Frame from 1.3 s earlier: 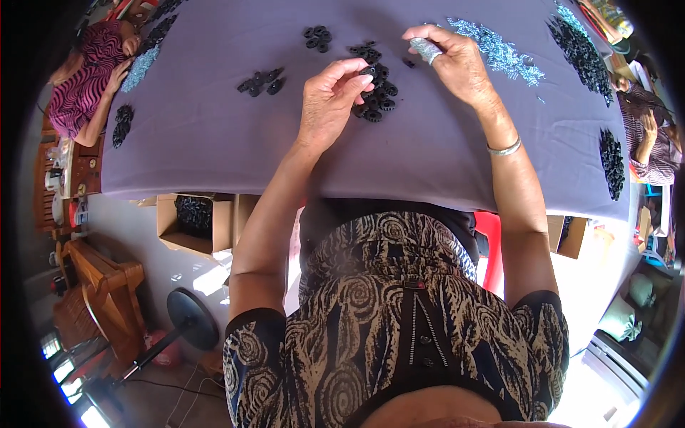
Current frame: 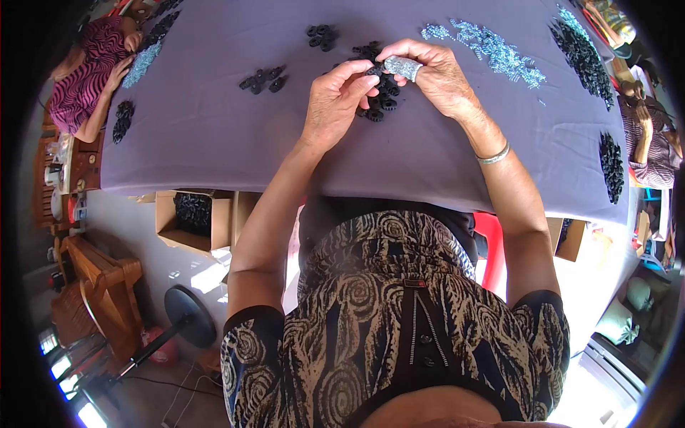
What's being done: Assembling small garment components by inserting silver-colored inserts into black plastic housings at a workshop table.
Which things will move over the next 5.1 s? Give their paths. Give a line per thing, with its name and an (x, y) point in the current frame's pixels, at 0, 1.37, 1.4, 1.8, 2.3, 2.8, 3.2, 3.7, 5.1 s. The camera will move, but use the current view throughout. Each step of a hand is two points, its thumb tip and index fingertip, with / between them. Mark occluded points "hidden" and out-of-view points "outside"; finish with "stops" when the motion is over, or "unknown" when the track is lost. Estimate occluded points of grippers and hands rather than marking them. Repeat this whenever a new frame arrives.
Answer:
black plastic ring housing: (375, 72) (375, 75) (377, 75) (387, 71) (395, 79) (290, 65) (264, 72) hidden hidden
left hand: (375, 79)/(376, 68) (375, 81)/(378, 70) (376, 81)/(379, 70) (383, 84)/(386, 64) (399, 86)/(400, 72) (291, 67)/(291, 60) (269, 72)/(265, 67) (328, 68)/(324, 60) (359, 81)/(356, 67)
right hand: (396, 68)/(381, 59) (389, 73)/(380, 65) (390, 72)/(380, 63) (400, 52)/(392, 90) (404, 68)/(406, 90) (417, 40)/(426, 62) (424, 38)/(422, 30) (396, 59)/(385, 49) (394, 73)/(388, 62)

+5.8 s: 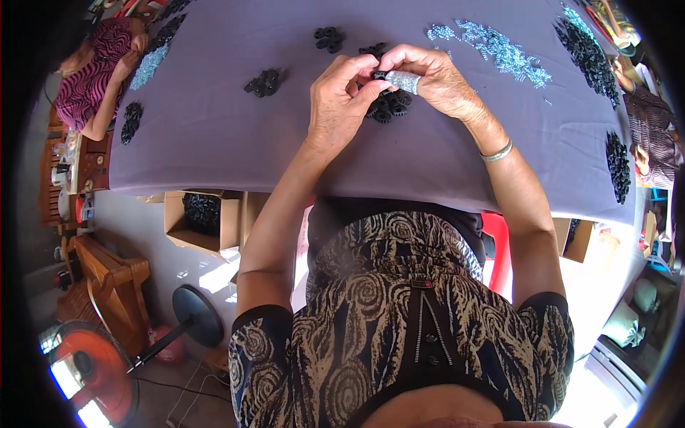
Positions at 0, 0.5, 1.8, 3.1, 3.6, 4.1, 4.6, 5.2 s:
left hand: (382, 83)/(376, 61) (374, 77)/(375, 65) (386, 84)/(384, 72) (376, 76)/(376, 63) (381, 79)/(380, 66) (383, 80)/(382, 67) (385, 82)/(385, 74) (384, 87)/(384, 76)
right hand: (390, 79)/(383, 71) (409, 64)/(404, 58) (395, 68)/(389, 64) (437, 74)/(430, 67) (424, 67)/(411, 58) (402, 68)/(390, 59) (403, 74)/(388, 65) (394, 78)/(387, 73)

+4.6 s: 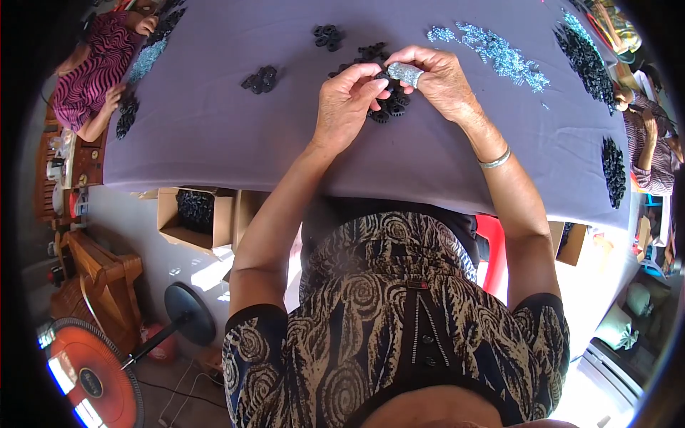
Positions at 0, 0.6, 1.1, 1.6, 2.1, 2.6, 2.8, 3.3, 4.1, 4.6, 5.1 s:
black plastic ring housing: (382, 76) (381, 80) (381, 76) (392, 71) (400, 79) (281, 63) (280, 73) hidden hidden hidden hidden
left hand: (384, 81)/(385, 74) (383, 87)/(384, 75) (381, 83)/(382, 73) (388, 82)/(388, 66) (407, 86)/(403, 74) (286, 64)/(286, 55) (280, 73)/(282, 65) (318, 69)/(319, 60) (320, 74)/(325, 63) (321, 71)/(323, 61) (383, 77)/(385, 56)
right hand: (403, 74)/(388, 65) (394, 77)/(386, 72) (400, 73)/(387, 69) (407, 50)/(399, 88) (414, 66)/(397, 89) (433, 40)/(441, 55) (424, 44)/(436, 47) (417, 62)/(401, 48) (401, 64)/(387, 57) (428, 67)/(423, 62) (423, 63)/(411, 56)

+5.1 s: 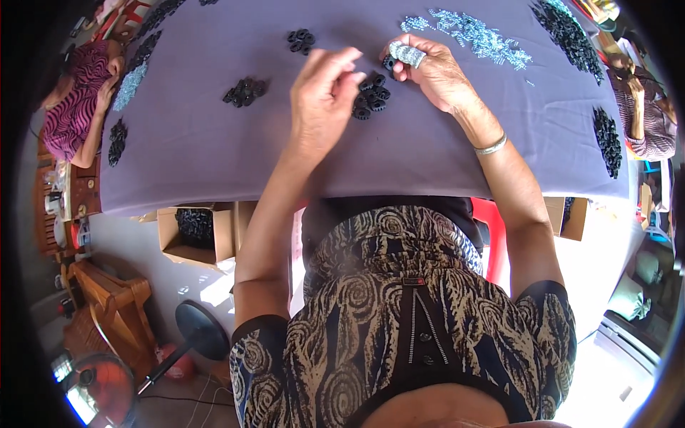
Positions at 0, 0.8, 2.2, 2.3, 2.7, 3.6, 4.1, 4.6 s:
black plastic ring housing: (390, 63) (363, 75) hidden hidden hidden hidden hidden hidden
left hand: (357, 74)/(356, 53) (367, 82)/(365, 65) (333, 74)/(333, 61) (330, 74)/(331, 61) (325, 74)/(327, 62) (332, 74)/(328, 60) (351, 86)/(354, 74) (345, 73)/(338, 63)
right hand: (398, 55)/(385, 49) (387, 69)/(380, 66) (419, 56)/(412, 47) (423, 57)/(417, 49) (421, 71)/(413, 66) (405, 55)/(401, 46) (432, 55)/(420, 44) (441, 56)/(433, 49)

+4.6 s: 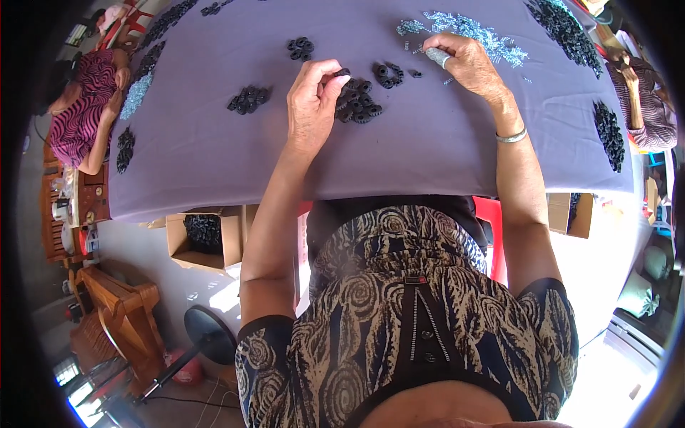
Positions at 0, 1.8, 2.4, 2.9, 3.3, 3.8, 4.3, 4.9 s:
black plastic ring housing: (341, 74) (380, 91) (380, 96) (361, 77) (365, 80) (377, 83) stops
small black plastic lever: (415, 74) (415, 74) (415, 74) (415, 74) (414, 76) (394, 67) (381, 76) (385, 81)
left hand: (345, 77)/(337, 69) (378, 97)/(379, 86) (385, 99)/(387, 88) (361, 82)/(361, 69) (365, 86)/(365, 74) (379, 91)/(379, 77) stops
right hand: (438, 58)/(430, 51) (384, 81)/(376, 72) (376, 73)/(373, 72) (420, 61)/(412, 55) (432, 75)/(417, 70) (402, 64)/(395, 60) (393, 70)/(383, 67) (397, 80)/(386, 77)

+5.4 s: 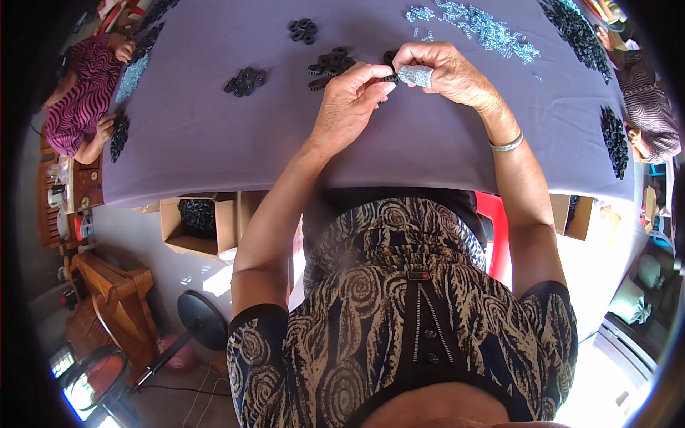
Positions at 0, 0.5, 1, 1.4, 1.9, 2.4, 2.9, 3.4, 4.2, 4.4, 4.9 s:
black plastic ring housing: (391, 79) (386, 80) (386, 77) (385, 78) (380, 72) (388, 64) (407, 81) (308, 49) hidden hidden hidden
left hand: (392, 87)/(395, 76) (388, 87)/(390, 77) (386, 86)/(388, 74) (386, 85)/(388, 73) (383, 81)/(384, 68) (385, 76)/(384, 60) (417, 93)/(416, 74) (313, 55)/(310, 46) (323, 61)/(324, 51) (336, 66)/(339, 56) (349, 68)/(353, 58)
right hand: (420, 80)/(401, 74) (401, 80)/(399, 77) (398, 76)/(398, 73) (401, 75)/(397, 72) (394, 69)/(389, 63) (402, 49)/(391, 70) (415, 71)/(406, 90) (420, 43)/(424, 57) (406, 64)/(395, 50) (403, 61)/(392, 47) (400, 67)/(396, 57)

